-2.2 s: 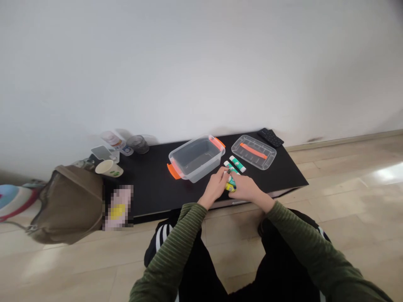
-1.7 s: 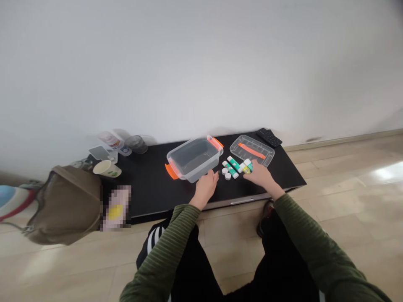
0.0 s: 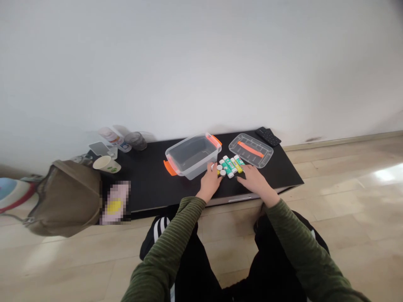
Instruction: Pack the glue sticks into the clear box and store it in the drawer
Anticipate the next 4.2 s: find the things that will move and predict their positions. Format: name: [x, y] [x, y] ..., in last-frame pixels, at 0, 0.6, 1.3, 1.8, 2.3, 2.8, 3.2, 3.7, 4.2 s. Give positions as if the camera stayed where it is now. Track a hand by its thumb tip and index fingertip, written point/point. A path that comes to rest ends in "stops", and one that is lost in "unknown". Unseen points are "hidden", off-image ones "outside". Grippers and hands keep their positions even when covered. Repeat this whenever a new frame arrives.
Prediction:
yellow glue stick: [237, 165] [237, 165] [237, 165] [236, 165] [236, 165] [238, 160] [230, 168] stops
yellow glue cap: [219, 173] [216, 172] [216, 172] [217, 173] [217, 172] [215, 175] [216, 165] stops
left hand: [220, 178]/[218, 164] [225, 194]/[225, 195] [202, 159]/[210, 182] [219, 174]/[219, 173] [216, 180]/[218, 171] [215, 178]/[215, 174] [217, 165]/[216, 166] [218, 166]/[219, 164] [220, 168]/[221, 164]
right hand: [238, 178]/[239, 168] [230, 190]/[231, 194] [244, 153]/[241, 175] [239, 167]/[240, 167] [239, 170]/[242, 171] [242, 165]/[244, 164] [233, 173]/[236, 171] [236, 174]/[233, 167] [235, 176]/[232, 170]

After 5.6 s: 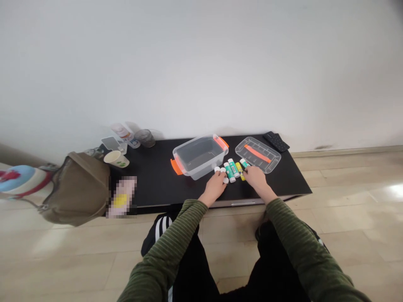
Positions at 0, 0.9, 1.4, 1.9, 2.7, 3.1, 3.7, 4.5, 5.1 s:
green and white glue stick: [246, 165] [248, 166] [241, 165] [237, 171] [237, 173] [236, 177] [252, 167] [253, 171] [253, 171]
white glue cap: [225, 180] [221, 170] [223, 164] [223, 163] [227, 166] [228, 168] [247, 160] [247, 162] [246, 163]
left hand: [225, 184]/[227, 179] [225, 174]/[222, 170] [222, 162]/[223, 164] [224, 162]/[224, 164] [228, 166]/[225, 167] [233, 170]/[231, 168] [222, 174]/[225, 166] [213, 178]/[217, 170] [210, 181]/[215, 173]
right hand: [245, 172]/[245, 173] [251, 171]/[254, 170] [245, 171]/[243, 168] [240, 177]/[238, 171] [240, 178]/[237, 172] [237, 184]/[235, 183] [253, 172]/[255, 171] [237, 169]/[237, 168] [234, 169]/[237, 169]

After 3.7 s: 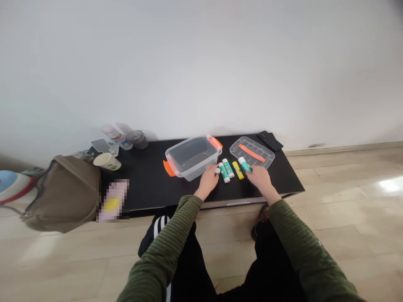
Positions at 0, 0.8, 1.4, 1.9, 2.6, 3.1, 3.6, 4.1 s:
green and white glue stick: [229, 169] [226, 168] [224, 166] [221, 171] [227, 177] [227, 180] [224, 176] [229, 171]
white glue cap: [217, 171] hidden hidden [213, 169] [218, 172] [220, 175] [220, 167] [227, 165]
left hand: [216, 175]/[220, 166] [208, 179]/[212, 171] [204, 182]/[210, 174] [213, 167]/[214, 168] [217, 167]/[218, 170] [220, 171]/[220, 173] [216, 167]/[218, 165] [215, 176]/[217, 171]
right hand: [247, 171]/[249, 170] [232, 169]/[232, 168] [229, 169]/[231, 169] [228, 177]/[227, 173] [232, 181]/[229, 175] [231, 185]/[227, 179] [225, 183]/[227, 182] [231, 177]/[235, 174]

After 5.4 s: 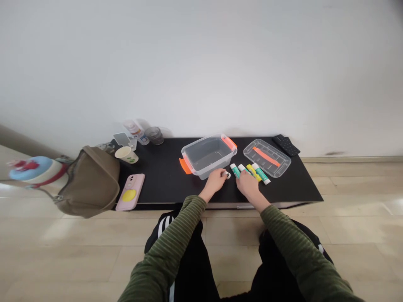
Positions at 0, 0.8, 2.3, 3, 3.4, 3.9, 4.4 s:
clear plastic box with orange latches: [208, 156] [208, 156] [209, 157] [213, 169] stops
green and white glue stick: [237, 171] [242, 179] [251, 176] [245, 167] [200, 177] [201, 184] [201, 189]
white glue cap: [227, 174] [232, 171] [243, 168] [236, 154] [197, 171] [200, 177] [200, 177]
left hand: [227, 175]/[229, 173] [229, 168]/[231, 168] [233, 170]/[235, 164] [214, 191]/[213, 188] [193, 179]/[184, 165] stops
right hand: [238, 178]/[241, 174] [244, 187]/[244, 181] [249, 182]/[247, 185] [245, 173]/[244, 169] [207, 177]/[210, 175] [206, 191]/[207, 183] [240, 166]/[235, 161]

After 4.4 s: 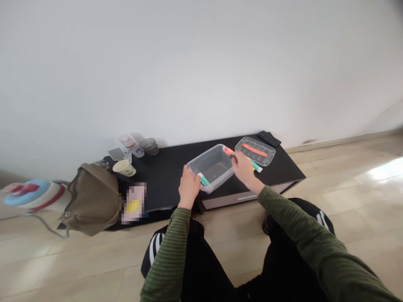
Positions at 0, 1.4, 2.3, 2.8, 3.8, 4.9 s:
green and white glue stick: [256, 166] [256, 166] [256, 166] [252, 164] [244, 152] [216, 175]
green and white glue stick: hidden [215, 158] [209, 178] stops
white glue cap: [247, 159] [247, 159] [247, 159] [246, 159] [240, 144] [213, 170]
white glue cap: hidden [210, 152] [206, 173] stops
left hand: [196, 176]/[185, 166] [198, 176]/[187, 164] [198, 176]/[188, 164] [199, 176]/[189, 163] [200, 176]/[191, 161] [201, 176]/[192, 161]
right hand: [233, 158]/[228, 155] [219, 163]/[221, 163] [211, 175]/[210, 173] [256, 161]/[254, 160] [248, 157]/[247, 158] [227, 155]/[224, 155]

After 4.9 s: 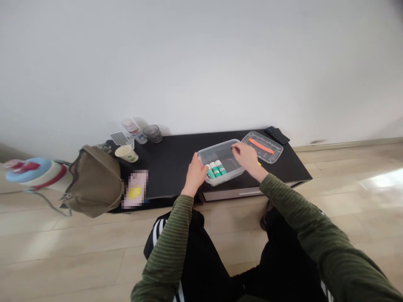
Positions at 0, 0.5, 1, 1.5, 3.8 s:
clear plastic box with orange latches: [222, 162] [225, 161] [227, 161] [231, 162] [240, 161]
clear lid with orange handle: [262, 147] [262, 147] [262, 147] [262, 147] [239, 156]
yellow glue stick: [259, 164] [256, 157] [262, 144] [235, 161] [252, 159]
green and white glue stick: [221, 169] [222, 167] [224, 168] [230, 168] [235, 165]
green and white glue stick: [215, 170] [216, 170] [218, 170] [223, 170] [228, 166]
green and white glue stick: [210, 173] [211, 172] [212, 171] [217, 171] [222, 166]
yellow glue cap: hidden hidden [259, 139] [231, 159] [247, 160]
white glue cap: [218, 163] [219, 162] [221, 162] [227, 162] [234, 160]
white glue cap: [213, 164] [213, 165] [215, 164] [221, 164] [227, 161]
white glue cap: [208, 167] [208, 166] [210, 166] [215, 165] [221, 161]
left hand: [205, 167]/[197, 152] [205, 167]/[197, 152] [207, 167]/[200, 151] [213, 166]/[206, 150] unknown
right hand: [234, 149]/[231, 148] [254, 162]/[257, 160] [262, 152]/[261, 151] [229, 160]/[231, 155] [261, 135]/[257, 142]

